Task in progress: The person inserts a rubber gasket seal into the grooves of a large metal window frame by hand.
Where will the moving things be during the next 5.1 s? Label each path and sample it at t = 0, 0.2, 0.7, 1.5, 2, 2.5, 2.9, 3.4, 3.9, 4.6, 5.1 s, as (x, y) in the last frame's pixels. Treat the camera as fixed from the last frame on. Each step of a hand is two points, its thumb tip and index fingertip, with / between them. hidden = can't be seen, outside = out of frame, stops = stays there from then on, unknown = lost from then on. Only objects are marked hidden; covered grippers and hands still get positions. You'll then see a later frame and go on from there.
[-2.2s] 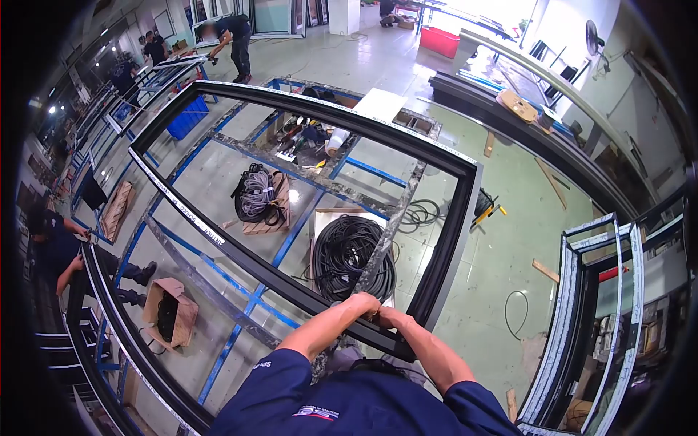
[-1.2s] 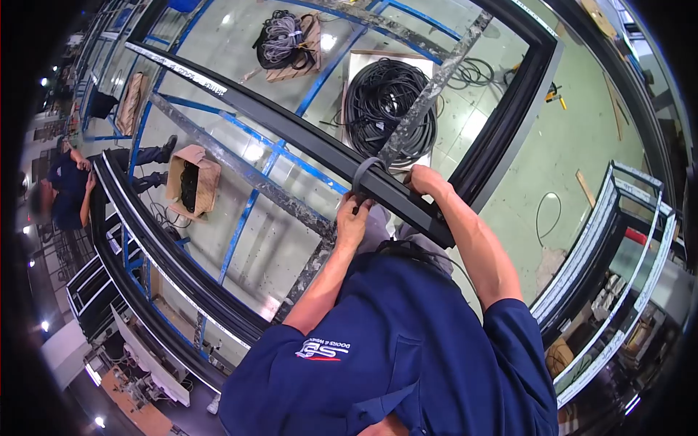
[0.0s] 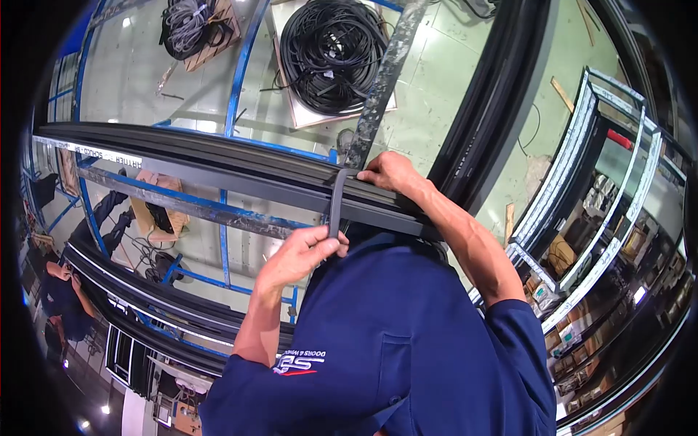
black rubber gasket strip: (338, 196) (350, 200) (305, 176) (478, 205) (522, 152) (603, 128) hidden (651, 244) (489, 98) (641, 159) (636, 93)
left hand: (335, 240)/(344, 238) (368, 249)/(373, 231) (422, 215)/(418, 208) (490, 209)/(493, 208) (458, 242)/(460, 232) (428, 267)/(426, 233) (639, 167)/(648, 134) (674, 271)/(666, 222) (161, 63)/(195, 48) (626, 165)/(632, 141) unknown
right hand: (360, 177)/(369, 175) (364, 178)/(375, 164) (542, 171)/(533, 167) (499, 178)/(495, 172) (550, 95)/(549, 95) (656, 124)/(645, 117) unknown

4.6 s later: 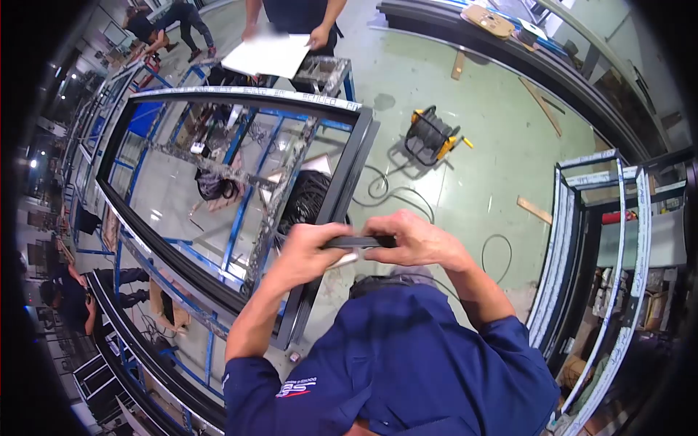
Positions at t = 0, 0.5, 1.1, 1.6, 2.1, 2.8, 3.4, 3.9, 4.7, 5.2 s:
black rubber gasket strip: (354, 242) (410, 170) (342, 144) (325, 101) (309, 110) (333, 64) (271, 69) (318, 46) (241, 130) (231, 178)
left hand: (345, 259)/(350, 231) (290, 151)/(254, 118) (120, 142)/(109, 149) (250, 92)/(250, 82) (366, 111)/(354, 74) (204, 101)/(196, 98) (108, 64)/(99, 67) (202, 120)/(192, 118) (111, 116)/(120, 115) unknown
right hand: (371, 255)/(374, 243) (477, 170)/(479, 168) (473, 172)/(472, 171) (414, 136)/(415, 134) (368, 101)/(363, 96) (437, 51)/(439, 59) (413, 101)/(414, 100) (424, 30)/(434, 42) (431, 151)/(435, 152) unknown

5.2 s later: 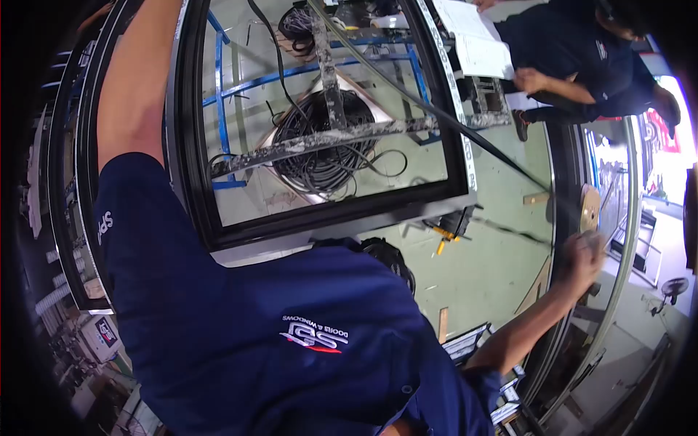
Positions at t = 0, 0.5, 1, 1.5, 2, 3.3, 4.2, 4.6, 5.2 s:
black rubber gasket strip: (328, 121) (263, 152) (212, 176) (215, 165) (219, 160) stops

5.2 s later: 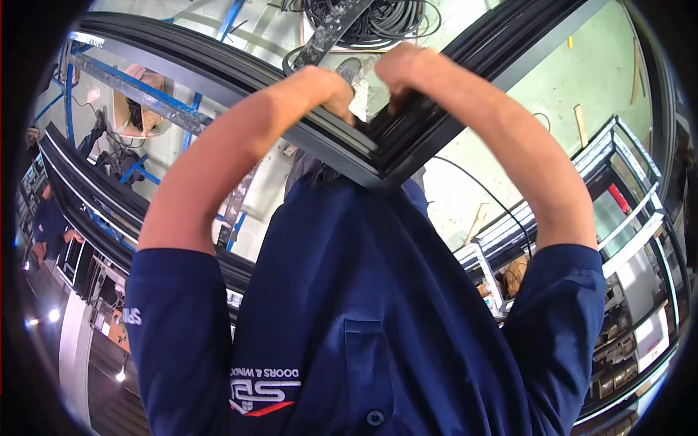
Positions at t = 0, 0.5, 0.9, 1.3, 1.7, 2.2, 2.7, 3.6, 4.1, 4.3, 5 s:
black rubber gasket strip: (288, 59) (294, 54) (288, 54) (288, 56) (289, 56) (288, 60) (297, 51) (296, 58) (293, 55) (291, 58) outside
left hand: (348, 125)/(335, 109) (339, 118)/(329, 106) (348, 122)/(339, 105) (357, 129)/(343, 111) (367, 133)/(346, 116) (370, 133)/(350, 114) (341, 116)/(332, 104) (362, 130)/(338, 102) (284, 9)/(290, 13) (288, 43)/(310, 49) (159, 23)/(159, 17)
right hand: (401, 106)/(402, 83) (445, 68)/(451, 55) (432, 73)/(438, 64) (406, 99)/(408, 85) (405, 103)/(403, 87) (404, 102)/(410, 82) (430, 60)/(431, 42) (462, 39)/(469, 39) (381, 81)/(397, 78) (320, 95)/(334, 96) (221, 43)/(235, 43)

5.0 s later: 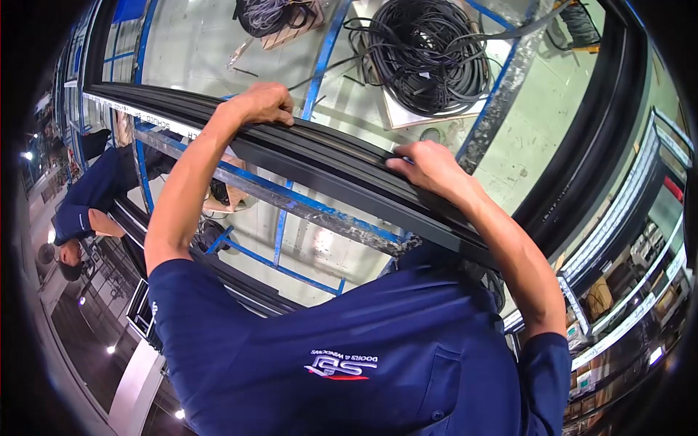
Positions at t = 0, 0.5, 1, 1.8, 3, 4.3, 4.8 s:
black rubber gasket strip: (311, 78) (304, 76) (308, 82) (313, 87) (367, 98) (267, 67) (257, 59)
left hand: (287, 123)/(282, 114) (286, 126)/(286, 117) (295, 127)/(290, 121) (362, 151)/(351, 145) (449, 192)/(420, 176) (218, 99)/(212, 100) (206, 104)/(209, 97)
right hand: (394, 163)/(400, 160) (307, 130)/(316, 131) (334, 141)/(342, 141) (378, 161)/(388, 159) (575, 199)/(615, 194) (577, 194)/(611, 187) (577, 192)/(611, 185)

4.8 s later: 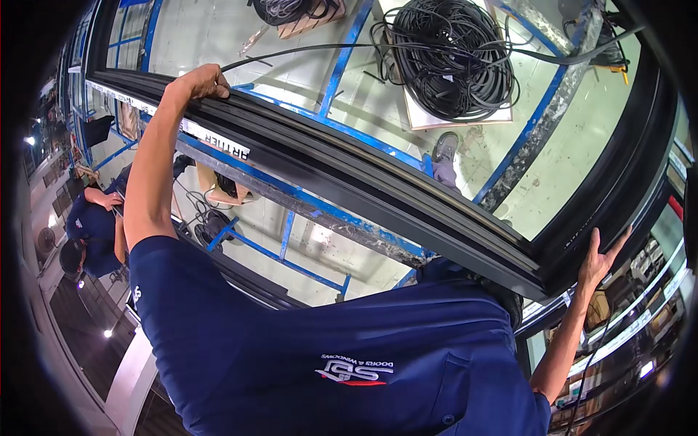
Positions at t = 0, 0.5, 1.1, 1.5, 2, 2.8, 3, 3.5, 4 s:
black rubber gasket strip: (284, 52) (284, 66) (287, 68) (288, 60) (306, 64) (308, 61) (310, 54) (306, 61) (312, 60)
left hand: (223, 99)/(227, 91) (222, 100)/(226, 89) (229, 101)/(231, 92) (234, 102)/(234, 94) (249, 106)/(252, 98) (280, 114)/(281, 108) (277, 117)/(282, 109) (288, 122)/(289, 116) (304, 126)/(302, 120)

